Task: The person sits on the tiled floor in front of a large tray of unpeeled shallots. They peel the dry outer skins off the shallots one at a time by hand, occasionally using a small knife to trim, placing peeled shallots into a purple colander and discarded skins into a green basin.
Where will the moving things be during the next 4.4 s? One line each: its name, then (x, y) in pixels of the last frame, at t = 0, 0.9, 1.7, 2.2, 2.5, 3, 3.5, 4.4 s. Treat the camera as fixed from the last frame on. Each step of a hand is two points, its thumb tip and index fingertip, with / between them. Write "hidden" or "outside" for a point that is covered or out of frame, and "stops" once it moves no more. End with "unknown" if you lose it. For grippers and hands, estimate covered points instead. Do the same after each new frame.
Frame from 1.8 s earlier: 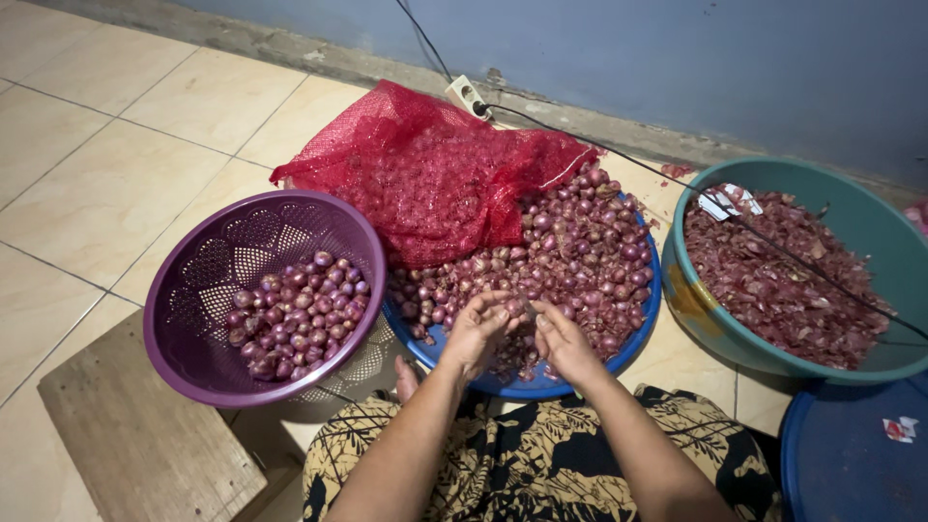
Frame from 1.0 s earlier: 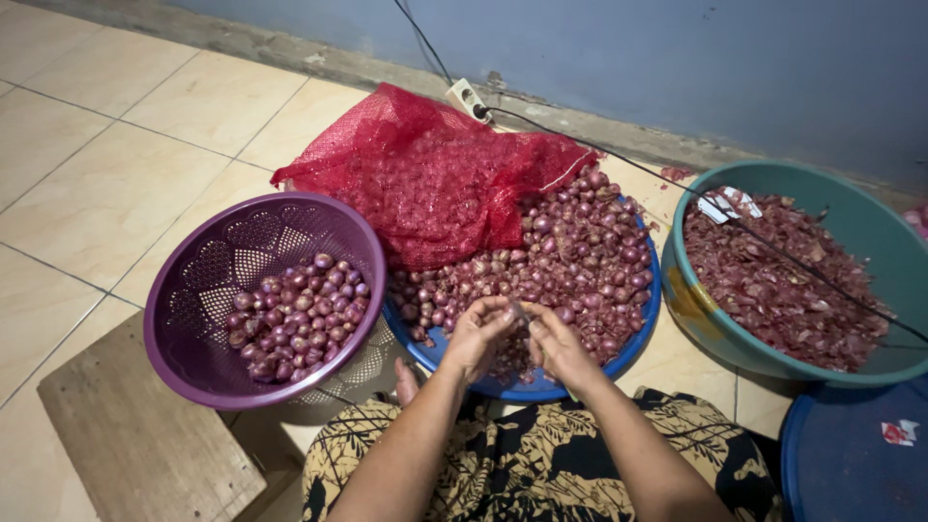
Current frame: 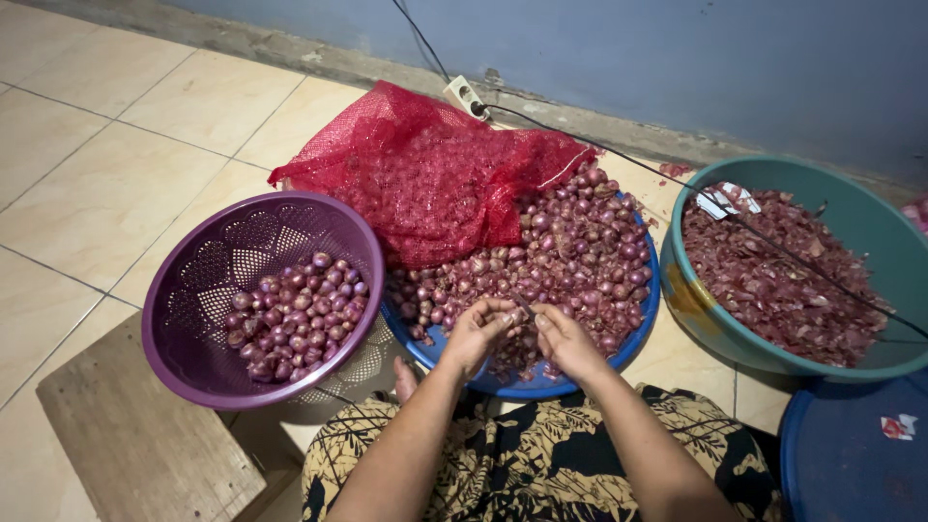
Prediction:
small knife with green handle: (532, 315) (538, 324) (559, 307) (539, 319) (538, 315) (544, 313) (550, 312) (527, 318)
plump purple shallot: hidden hidden (553, 307) (509, 307) (507, 306) (518, 320) (516, 318) (498, 305)
right hand: (536, 317)/(525, 310) (536, 318)/(529, 306) (541, 317)/(555, 296) (514, 321)/(526, 305) (517, 324)/(523, 295) (526, 308)/(524, 310) (533, 312)/(530, 312) (519, 323)/(510, 302)

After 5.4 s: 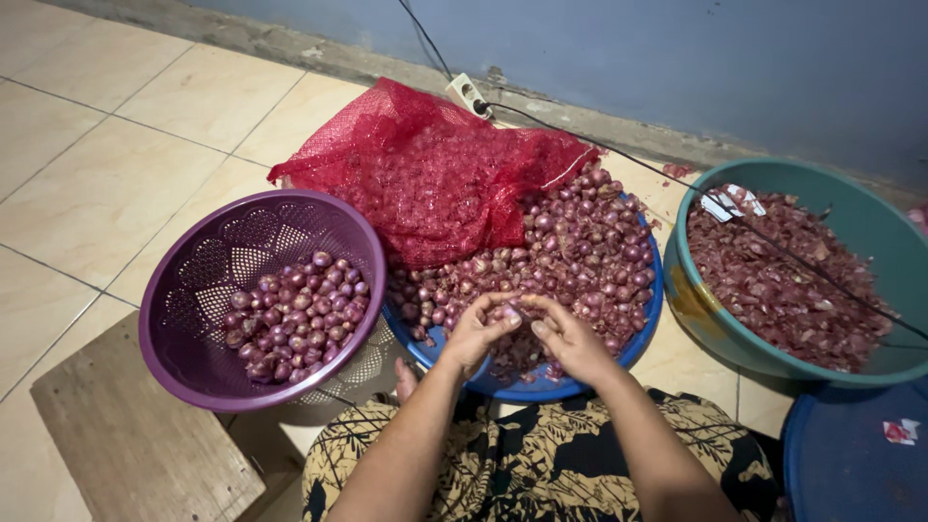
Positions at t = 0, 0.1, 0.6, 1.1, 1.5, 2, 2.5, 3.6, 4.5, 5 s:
small knife with green handle: (536, 319) (529, 319) (536, 316) (545, 317) (535, 319) (558, 313) (558, 312) (565, 312) (563, 350) (537, 359)
plump purple shallot: (510, 312) (508, 311) (514, 314) (511, 315) (509, 310) (515, 310) (523, 317) (522, 314) (522, 326) (509, 345)
left hand: (516, 321)/(515, 296) (512, 321)/(511, 299) (517, 323)/(515, 301) (522, 335)/(516, 299) (521, 323)/(509, 296) (524, 325)/(521, 294) (526, 330)/(525, 303) (526, 335)/(523, 303) (520, 340)/(519, 312) (515, 352)/(500, 333)
right hand: (534, 325)/(527, 298) (532, 325)/(523, 306) (535, 320)/(527, 297) (543, 317)/(535, 299) (529, 322)/(522, 302) (547, 308)/(545, 301) (541, 312)/(537, 308) (544, 307)/(544, 308) (550, 323)/(543, 314) (532, 364)/(525, 342)

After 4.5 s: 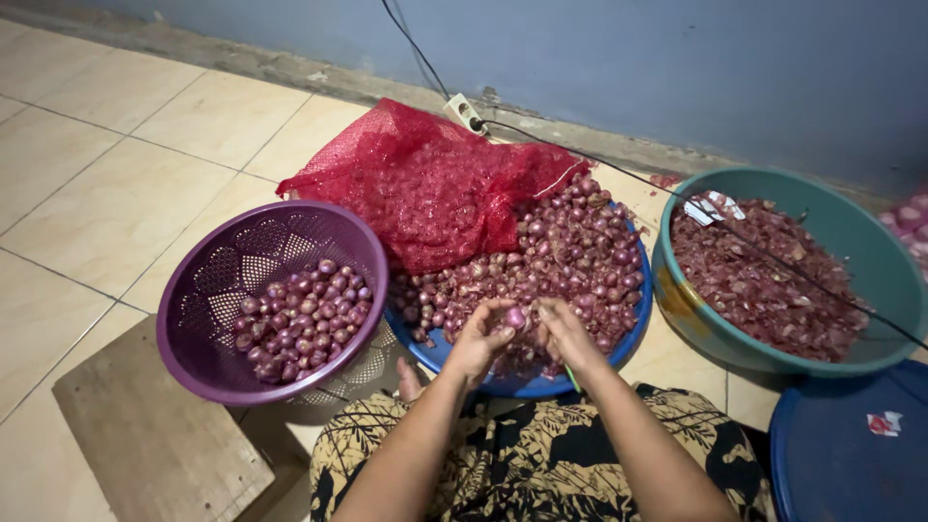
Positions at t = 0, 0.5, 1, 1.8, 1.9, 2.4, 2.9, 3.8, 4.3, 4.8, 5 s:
small knife with green handle: (554, 341) (529, 347) (541, 345) (574, 342) (574, 340) (554, 313) (538, 314) (534, 318) stops
plump purple shallot: (515, 318) (502, 335) (470, 331) hidden hidden hidden hidden hidden hidden hidden hidden
small reddish shallot: hidden hidden hidden hidden (481, 308) (519, 308) (513, 306) stops
left hand: (513, 330)/(512, 305) (508, 342)/(494, 324) (481, 337)/(465, 323) (487, 320)/(488, 311) (494, 324)/(500, 316) (520, 304)/(521, 302) (508, 314)/(509, 297) stops
right hand: (540, 314)/(535, 307) (524, 351)/(517, 332) (525, 330)/(524, 321) (566, 314)/(551, 315) (565, 313)/(550, 315) (529, 316)/(535, 304) (540, 321)/(532, 301) (538, 324)/(527, 308) (535, 324)/(524, 308) stops

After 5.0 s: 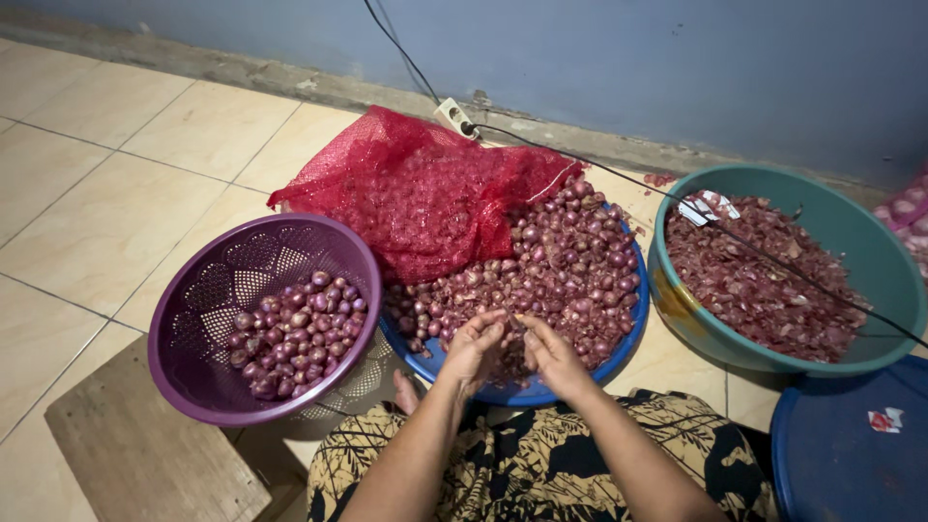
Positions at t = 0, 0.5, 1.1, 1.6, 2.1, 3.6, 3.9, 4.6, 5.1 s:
left hand: (500, 325)/(504, 311) (498, 323)/(497, 314) (511, 334)/(514, 334) (508, 337)/(503, 322) (506, 336)/(500, 320) (509, 328)/(512, 319) (506, 325)/(506, 317) (499, 321)/(495, 316) (515, 334)/(510, 328)

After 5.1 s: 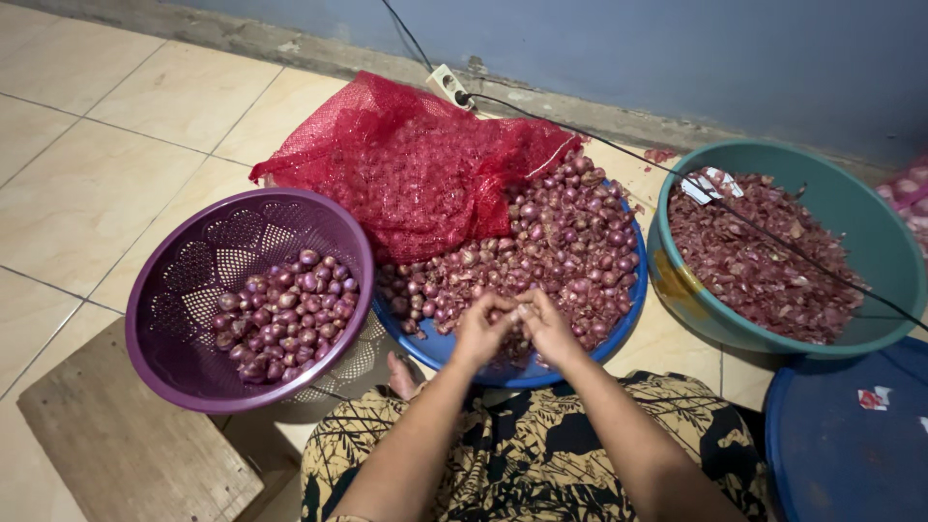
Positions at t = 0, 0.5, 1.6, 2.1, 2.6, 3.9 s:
small pale purple shallot: hidden hidden hidden (484, 292) (510, 295) (507, 289)
left hand: (516, 314)/(511, 308) (500, 305)/(504, 298) (459, 330)/(462, 329) (486, 307)/(490, 296) (505, 299)/(507, 289) (500, 295)/(503, 286)

